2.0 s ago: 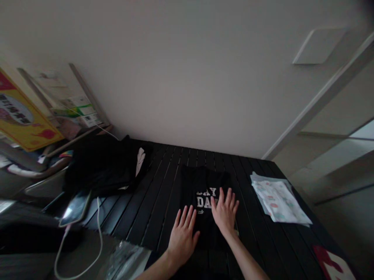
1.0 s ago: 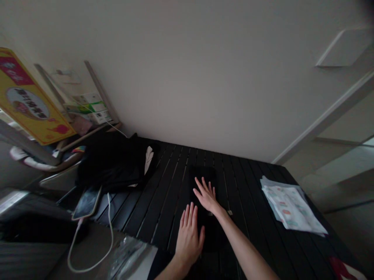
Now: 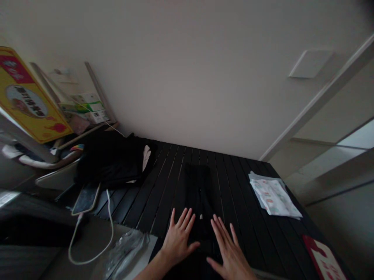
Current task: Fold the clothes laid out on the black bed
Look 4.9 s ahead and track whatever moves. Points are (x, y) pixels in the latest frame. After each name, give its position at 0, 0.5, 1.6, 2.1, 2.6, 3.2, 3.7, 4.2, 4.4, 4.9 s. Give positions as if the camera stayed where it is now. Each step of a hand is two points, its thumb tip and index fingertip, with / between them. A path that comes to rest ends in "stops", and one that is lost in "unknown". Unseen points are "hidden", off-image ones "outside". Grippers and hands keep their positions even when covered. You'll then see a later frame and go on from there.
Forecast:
black top with white lettering: (199, 208) (200, 221) (199, 196) (205, 198) (272, 191) (277, 198) stops
black T-shirt with small chest logo: (109, 159) (109, 159) (109, 159) (109, 159) (109, 159) (109, 159) (109, 159) (108, 160) (113, 175) (174, 214)
left hand: (199, 244)/(198, 215) (177, 245)/(192, 241) (183, 191)/(183, 188) (196, 194)/(197, 196) (268, 187)/(266, 184) (202, 193)/(202, 184) (139, 175)/(138, 172) (130, 169)/(131, 167) (140, 160)/(142, 156) (191, 199)/(191, 189)
right hand: (212, 257)/(210, 225) (222, 256)/(215, 253) (215, 196)/(216, 197) (221, 195)/(220, 194) (296, 185)/(297, 185) (227, 206)/(232, 196) (224, 208)/(229, 197) (224, 208)/(229, 197) (224, 208)/(229, 197) (234, 207)/(234, 200)

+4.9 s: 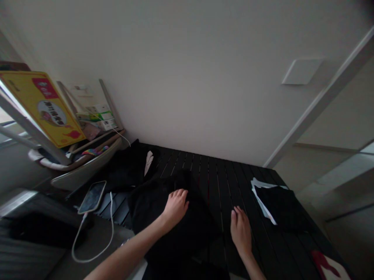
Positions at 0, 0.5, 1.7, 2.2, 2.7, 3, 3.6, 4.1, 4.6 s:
black T-shirt with small chest logo: (172, 218) (174, 217) (175, 214) (174, 212) (166, 208) (168, 206) (173, 208) (175, 212) (187, 207)
left hand: (188, 203)/(189, 193) (175, 203)/(173, 195) (154, 207)/(148, 191) (149, 220)/(158, 199) (198, 243)/(201, 217) (181, 212)/(186, 195) (167, 205)/(169, 193) (185, 223)/(181, 211) (173, 204)/(169, 191)
right hand: (233, 214)/(234, 208) (229, 214)/(232, 209) (210, 262)/(199, 232) (200, 257)/(191, 222) (200, 207)/(193, 194) (217, 212)/(215, 203) (203, 225)/(196, 212) (218, 210)/(220, 195) (218, 208)/(213, 196)

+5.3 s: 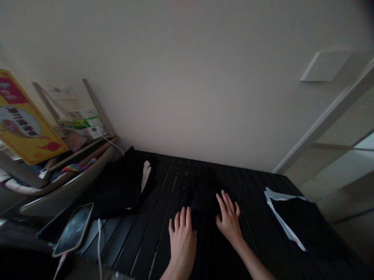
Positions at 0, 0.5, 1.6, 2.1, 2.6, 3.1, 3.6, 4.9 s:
left hand: (190, 233)/(191, 210) (182, 212)/(186, 207) (190, 206)/(191, 196) (156, 166)/(152, 161) (186, 175)/(181, 170) (178, 173)/(176, 165) (175, 171)/(170, 164) (161, 165)/(159, 156)
right hand: (222, 213)/(219, 196) (222, 205)/(216, 198) (216, 193)/(216, 191) (242, 165)/(244, 161) (218, 189)/(225, 179) (225, 192)/(227, 180) (233, 195)/(232, 184) (233, 196)/(234, 184)

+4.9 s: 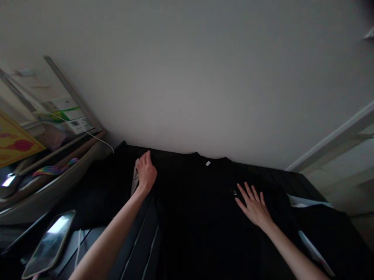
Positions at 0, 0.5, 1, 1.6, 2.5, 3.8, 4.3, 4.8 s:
black T-shirt with small chest logo: (207, 219) (208, 221) (209, 236) (208, 254) (213, 278) outside (234, 276) (242, 257)
left hand: (151, 166)/(150, 155) (172, 193)/(172, 180) (177, 214)/(179, 198) outside/(157, 253) outside/(124, 266) (157, 203)/(150, 192) (184, 177)/(174, 163) (224, 222)/(229, 206)
right hand: (238, 200)/(239, 186) (238, 196)/(238, 183) (238, 212)/(240, 199) outside/(265, 276) outside outside outside outside

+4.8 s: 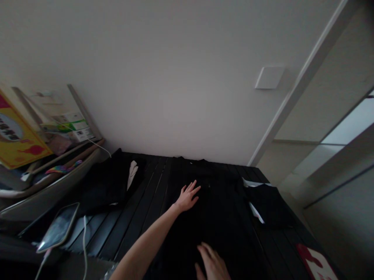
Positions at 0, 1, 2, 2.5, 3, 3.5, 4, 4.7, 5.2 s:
black T-shirt with small chest logo: (207, 216) (203, 214) (209, 215) (193, 214) (191, 217) (193, 226) (188, 237) (188, 239) (188, 243)
left hand: (197, 198)/(201, 187) (193, 225)/(190, 204) (187, 226)/(185, 207) unknown
right hand: (201, 261)/(198, 244) (203, 189)/(203, 181) (237, 182)/(241, 183) (191, 167)/(194, 166) (181, 178)/(181, 178) (219, 248)/(214, 232) (209, 256)/(210, 250) outside outside

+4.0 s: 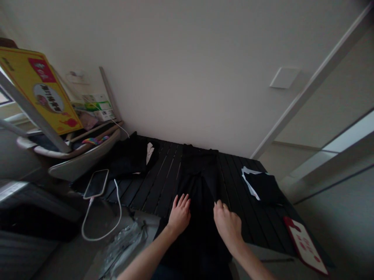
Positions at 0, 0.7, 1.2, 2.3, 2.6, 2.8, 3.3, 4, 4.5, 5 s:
black T-shirt with small chest logo: (200, 198) (200, 200) (199, 202) (203, 198) (202, 197) (203, 192) (201, 187) (201, 192) (212, 195) (259, 183)
left hand: (189, 210)/(192, 200) (186, 226)/(191, 216) (202, 226)/(203, 206) (183, 208)/(183, 201) (188, 207)/(188, 193) (188, 180)/(190, 173) (195, 174)/(196, 166) (183, 180)/(183, 172) (196, 186)/(203, 175) (259, 176)/(261, 163)
right hand: (217, 209)/(217, 208) (223, 237)/(220, 232) (229, 247)/(223, 238) (226, 215)/(224, 210) (225, 211)/(222, 205) (228, 184)/(226, 182) (207, 176)/(210, 168) (219, 184)/(221, 184) (230, 186)/(227, 180) (273, 167)/(277, 161)

